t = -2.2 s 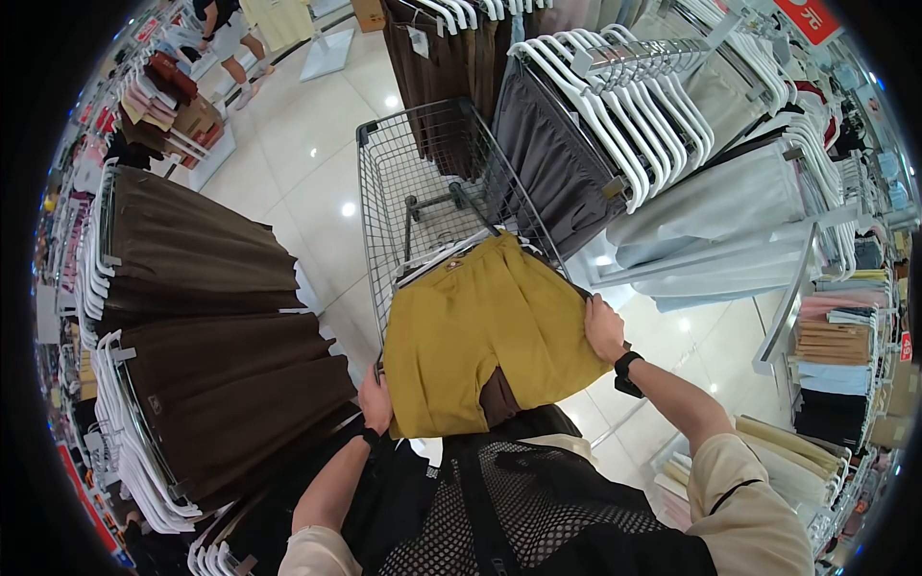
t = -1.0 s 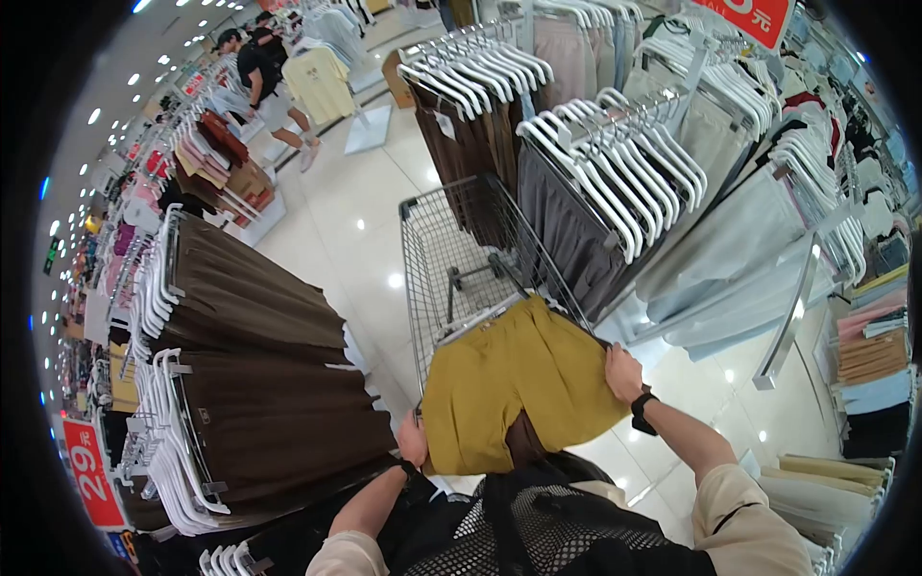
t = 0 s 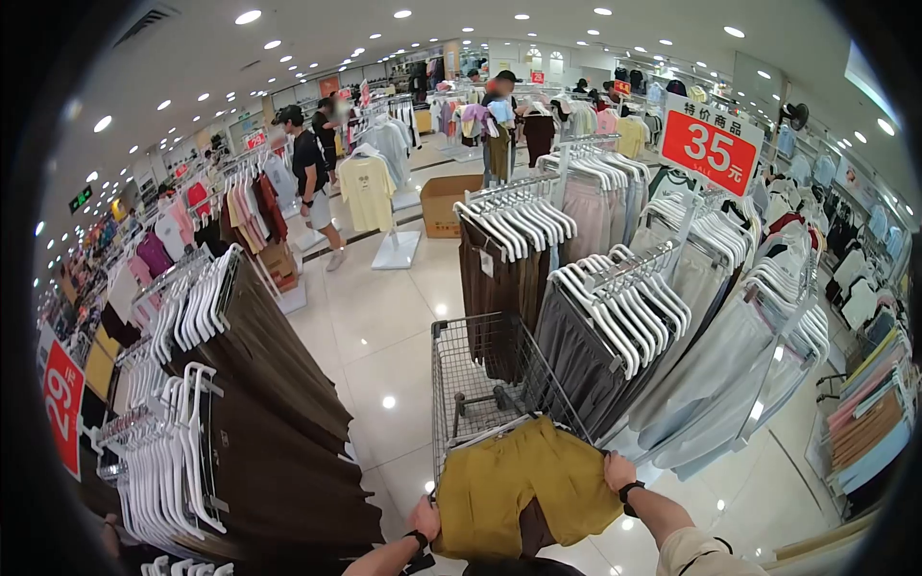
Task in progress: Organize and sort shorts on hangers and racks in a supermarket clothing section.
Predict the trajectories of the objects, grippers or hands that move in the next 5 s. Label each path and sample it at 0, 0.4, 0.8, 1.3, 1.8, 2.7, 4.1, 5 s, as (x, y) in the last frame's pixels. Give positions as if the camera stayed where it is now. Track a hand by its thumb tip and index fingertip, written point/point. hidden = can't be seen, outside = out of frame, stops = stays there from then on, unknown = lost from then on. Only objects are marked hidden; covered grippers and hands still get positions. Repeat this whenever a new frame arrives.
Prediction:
mustard yellow shorts on hanger: (526, 482) (526, 482) (526, 482) (526, 482) (520, 502) (523, 494) (674, 526) (703, 414)
right hand: (606, 456)/(612, 461) (606, 466)/(615, 459) (604, 473)/(613, 464) (527, 438)/(530, 434) (509, 432)/(512, 419) (513, 417)/(521, 402) (760, 507)/(768, 508) (759, 383)/(762, 384)

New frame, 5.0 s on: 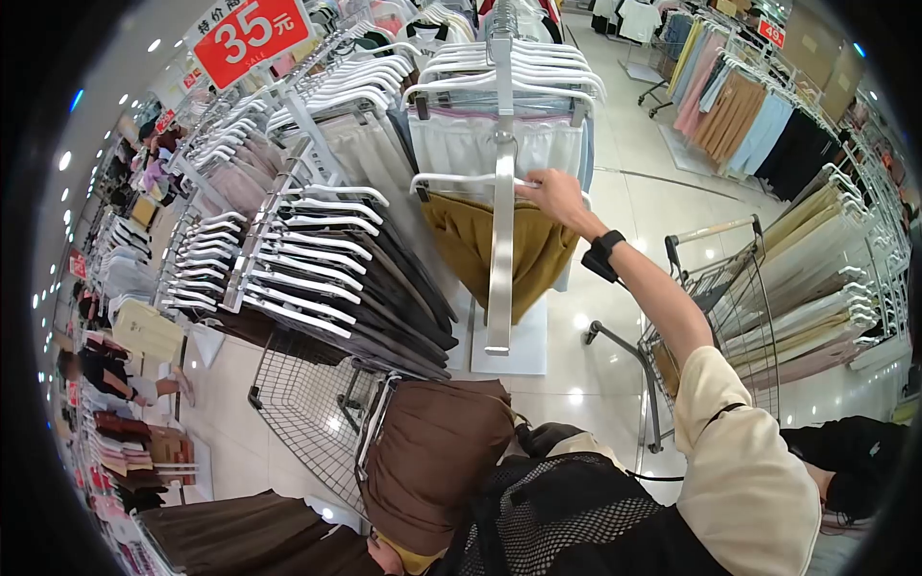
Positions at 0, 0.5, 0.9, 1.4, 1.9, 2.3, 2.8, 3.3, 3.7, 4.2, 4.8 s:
brown shorts on hanger: (435, 454) (435, 454) (435, 454) (435, 454) (435, 454) (450, 473) (430, 484) (412, 491) (432, 471) (432, 497) (535, 393)
left hand: (381, 537)/(376, 529) (378, 539)/(374, 533) (373, 539)/(373, 537) (372, 547)/(371, 543) (372, 556)/(369, 550) (371, 557)/(369, 552) (370, 557)/(368, 552) (369, 556)/(368, 551) (367, 553)/(366, 548) (363, 513)/(355, 492) (500, 441)/(507, 423)
right hand: (517, 191)/(528, 185) (522, 231)/(522, 219) (447, 389)/(442, 373) (440, 400)/(447, 394) (418, 426)/(403, 412) (382, 442)/(380, 427) (362, 446)/(365, 435) (376, 475)/(377, 467) (408, 452)/(419, 441) (459, 473)/(467, 458) (596, 321)/(602, 302)

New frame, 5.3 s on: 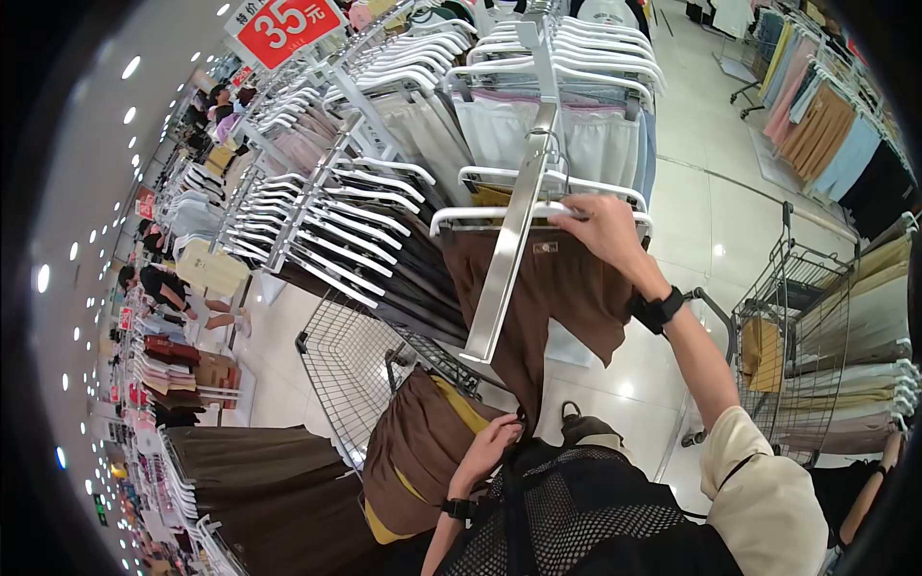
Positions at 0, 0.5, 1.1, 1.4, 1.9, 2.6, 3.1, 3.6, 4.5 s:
brown shorts on hanger: (545, 295) (527, 255) (522, 264) stops
brown shorts on hanger: (421, 449) (421, 449) (421, 449) (421, 449) (421, 449) (458, 445) (458, 446) (427, 445) (382, 463)
left hand: (509, 429)/(516, 417) (498, 441)/(505, 429) (392, 474)/(394, 464) (365, 505)/(359, 495) (362, 515)/(356, 507) (360, 512)/(357, 505) (360, 512)/(358, 505) (359, 512)/(355, 505) (371, 490)/(372, 475)
right hand: (556, 221)/(564, 207) (568, 213)/(566, 199) (469, 418)/(474, 397) (467, 402)/(477, 393) (396, 404)/(389, 383) (396, 386)/(402, 375) (389, 384)/(395, 373) (369, 390)/(375, 383) (298, 445)/(297, 435)

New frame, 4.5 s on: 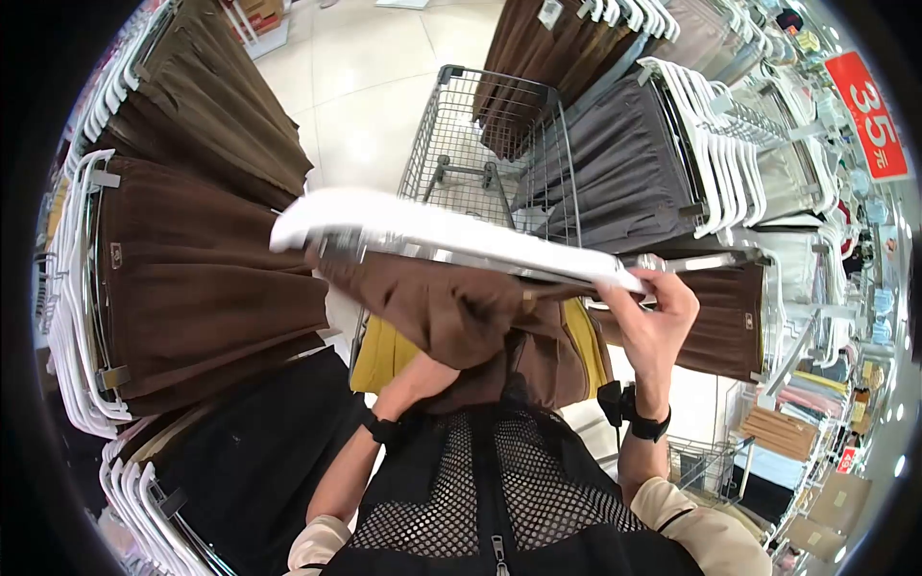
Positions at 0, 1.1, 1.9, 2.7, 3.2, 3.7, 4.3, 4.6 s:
brown shorts on hanger: (483, 317) (556, 357) (681, 337) (702, 303) stops
mustard yellow shorts on hanger: (392, 353) (392, 353) (392, 353) (392, 353) (392, 353) (477, 314) (462, 325) (464, 324)
left hand: (470, 353)/(475, 328) (576, 386)/(575, 376) (664, 410)/(667, 385) (549, 363)/(550, 344) (374, 336)/(358, 310) (361, 326)/(362, 314) stops
right hand: (599, 281)/(618, 274) (678, 403)/(681, 400) (777, 361)/(778, 359) (688, 351)/(688, 345) (573, 333)/(587, 310) (520, 261)/(528, 241) (499, 231)/(508, 232) (496, 232)/(508, 234)

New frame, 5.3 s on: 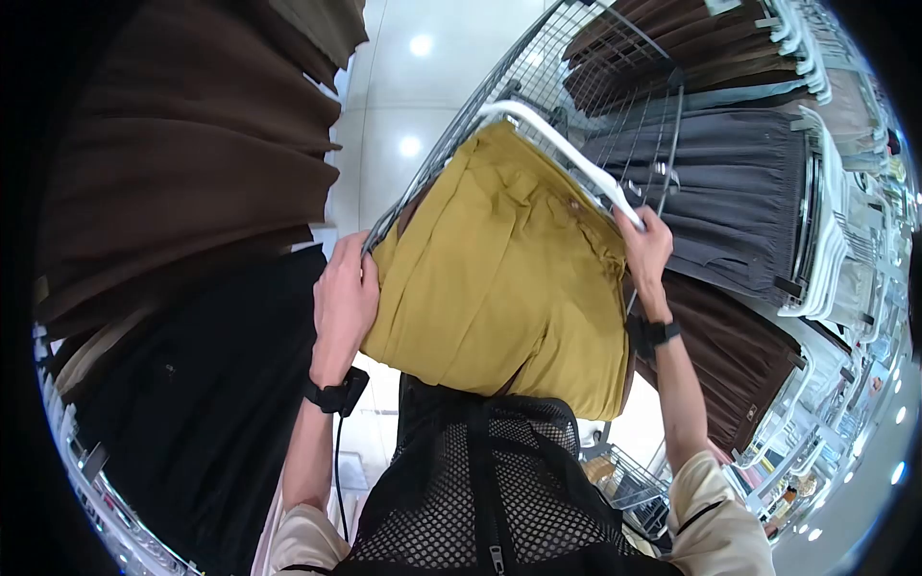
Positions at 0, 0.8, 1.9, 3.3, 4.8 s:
mustard yellow shorts on hanger: (504, 274) (637, 387) (704, 431) (716, 356) (716, 356)
left hand: (365, 256)/(366, 234) (594, 459)/(605, 426) (625, 456)/(626, 435) (451, 312)/(460, 281) (377, 263)/(388, 238)
right hand: (619, 210)/(630, 222) (722, 471)/(724, 476) (744, 480)/(743, 481) (628, 387)/(637, 369) (599, 202)/(609, 200)

